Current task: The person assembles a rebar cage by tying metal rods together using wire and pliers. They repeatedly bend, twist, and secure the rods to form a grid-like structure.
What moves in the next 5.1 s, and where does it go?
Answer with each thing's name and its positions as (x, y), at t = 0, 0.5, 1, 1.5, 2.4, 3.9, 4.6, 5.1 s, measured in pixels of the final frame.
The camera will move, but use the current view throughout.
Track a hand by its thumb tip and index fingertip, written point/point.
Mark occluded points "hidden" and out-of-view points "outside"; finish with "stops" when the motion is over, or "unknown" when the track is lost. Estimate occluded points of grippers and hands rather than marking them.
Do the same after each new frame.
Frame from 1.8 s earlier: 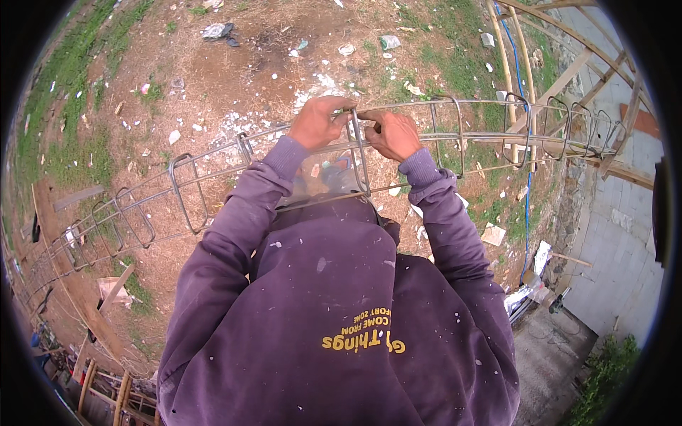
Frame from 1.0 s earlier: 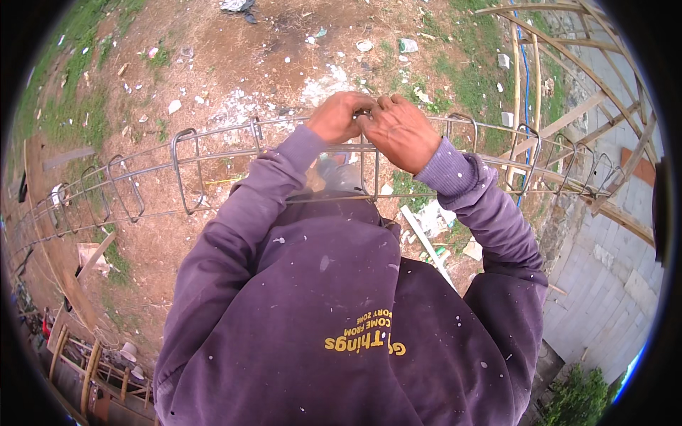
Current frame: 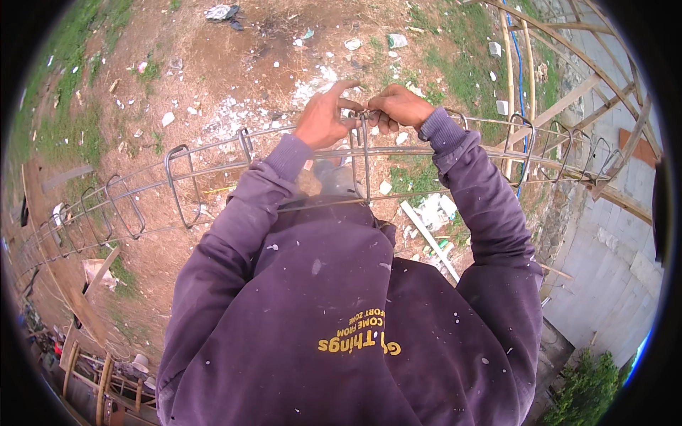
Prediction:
pliers with yellow-green handles: hidden hidden hidden (569, 166) (603, 201) (514, 216) (467, 136) (409, 75)
thin tie wire: (363, 113) (349, 111) hidden hidden hidden hidden hidden hidden
left hand: (356, 123)/(357, 87) (348, 126)/(348, 86) (326, 123)/(326, 88) (310, 162)/(297, 152) (457, 123)/(453, 102) (502, 188)/(512, 170) (353, 137)/(332, 123) (374, 114)/(362, 99)
right hand: (369, 107)/(366, 114) (358, 122)/(353, 106) (544, 111)/(549, 110) (584, 171)/(588, 178) (623, 202)/(617, 195) (520, 205)/(513, 202) (488, 155)/(462, 130) (442, 74)/(396, 68)

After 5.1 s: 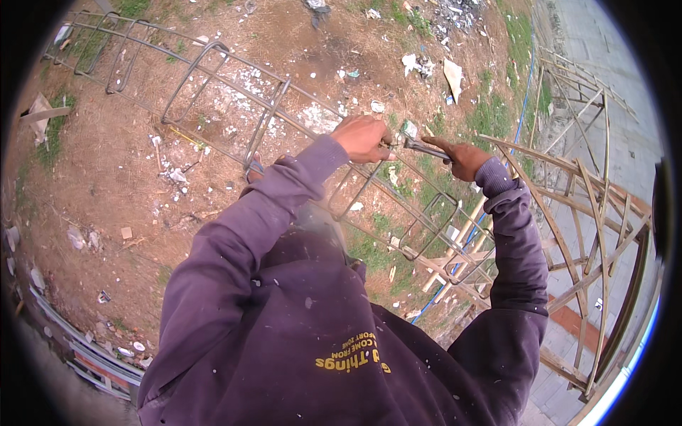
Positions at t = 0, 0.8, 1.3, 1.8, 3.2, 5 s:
pliers with yellow-green handles: (429, 149) (423, 144) (428, 177) (428, 166) (428, 160) (453, 125)
left hand: (390, 157)/(386, 141) (390, 164)/(376, 157) (389, 166)/(387, 152) (388, 168)/(386, 152) (388, 169)/(375, 151) (435, 151)/(431, 136)
right hand: (453, 164)/(424, 139) (443, 145)/(424, 148) (418, 180)/(437, 196) (423, 180)/(441, 182) (456, 172)/(453, 143) (473, 100)/(462, 107)

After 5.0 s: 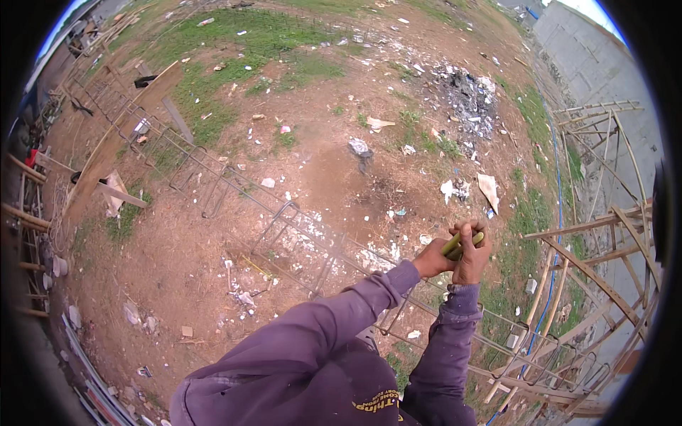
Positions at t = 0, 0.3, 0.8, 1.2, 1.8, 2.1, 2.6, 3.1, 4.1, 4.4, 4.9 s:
pliers with yellow-green handles: (460, 244) (457, 248) (486, 235) (483, 224) (493, 291) (455, 342) (431, 347) (438, 342) (426, 344) stops
left hand: (459, 266)/(455, 256) (462, 257)/(457, 238) (463, 249)/(461, 233) (459, 264)/(455, 244) (483, 246)/(495, 237) (443, 370)/(436, 359) outside outside (223, 336)/(218, 330) (226, 280)/(223, 270) (308, 201)/(305, 200)
right hand: (469, 220)/(466, 227) (489, 215)/(479, 229) (482, 208)/(478, 223) (473, 196)/(471, 215) (538, 273)/(529, 258) (466, 359)/(467, 351) (444, 360)/(445, 355) (429, 342)/(448, 330) (311, 285)/(332, 264) (324, 272)/(342, 260) (337, 279)/(339, 284)

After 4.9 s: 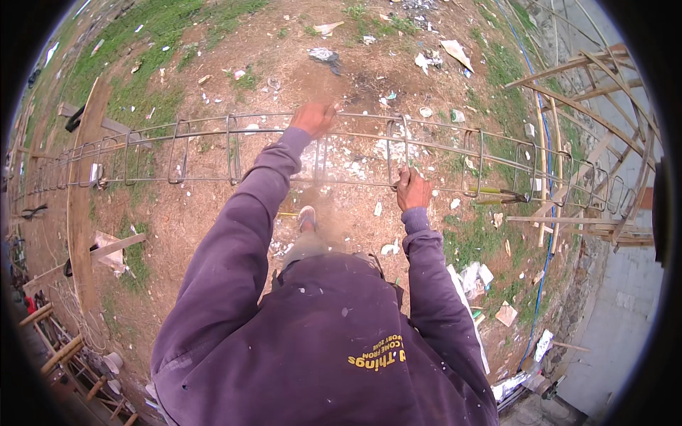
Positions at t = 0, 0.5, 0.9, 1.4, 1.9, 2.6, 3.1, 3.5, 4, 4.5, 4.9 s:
left hand: (338, 107)/(330, 110) (359, 112)/(351, 100) (408, 120)/(401, 117) (369, 96)/(361, 81) (232, 157)/(213, 153) (254, 154)/(260, 148) (195, 134)/(189, 143) (176, 139)/(180, 147) (178, 139)/(178, 146) (221, 249)/(225, 254) (273, 324)/(275, 325)
right hand: (404, 169)/(405, 175) (402, 174)/(405, 179) (391, 189)/(405, 164) (386, 192)/(404, 163) (392, 196)/(414, 163) (413, 172)/(426, 159) (414, 172)/(429, 164) (414, 170)/(430, 163) (414, 171)/(427, 163) (417, 173)/(426, 163) (343, 240)/(347, 236)

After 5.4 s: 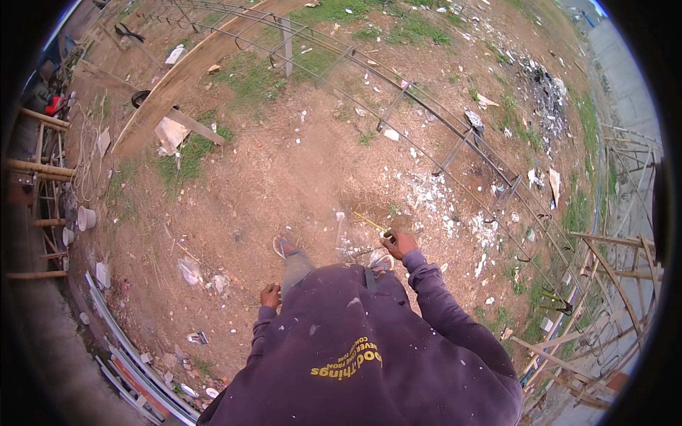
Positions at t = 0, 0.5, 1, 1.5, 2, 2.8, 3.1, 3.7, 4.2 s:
left hand: (277, 282)/(278, 283) (208, 289)/(211, 290) (200, 224)/(203, 228) (149, 183)/(152, 188) (167, 170)/(169, 175) (142, 112)/(141, 108) (135, 81)/(136, 86) (193, 242)/(203, 240) (344, 166)/(372, 147)
right hand: (380, 241)/(387, 236) (307, 209)/(316, 208) (341, 100)/(338, 110) (352, 95)/(350, 95) (359, 99)/(355, 99) (220, 135)/(225, 137) (190, 128)/(197, 135) (352, 273)/(363, 260) (318, 212)/(322, 205)

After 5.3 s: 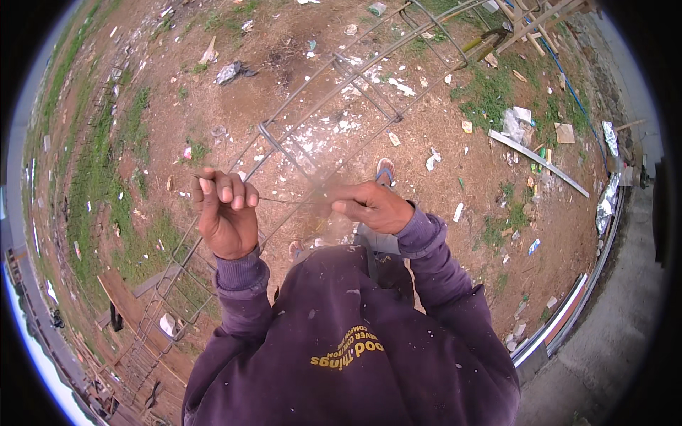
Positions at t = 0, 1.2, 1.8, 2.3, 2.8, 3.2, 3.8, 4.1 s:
thin tie wire: (286, 201) (272, 77) (388, 3) (396, 40) (352, 85) (356, 84) (346, 69) (342, 65)
left hand: (202, 185)/(207, 168) (100, 130)/(96, 116) (92, 71)/(85, 62) (360, 21)/(362, 13) (347, 94)/(319, 93) (353, 87)/(316, 70) (334, 68)/(334, 71) (335, 59)/(333, 63)
right hand: (334, 205)/(325, 205) (423, 91)/(425, 106) (486, 41)/(460, 59) (422, 59)/(409, 53) (368, 85)/(369, 87) (361, 80)/(371, 85) (357, 65)/(366, 64) (354, 68)/(360, 65)

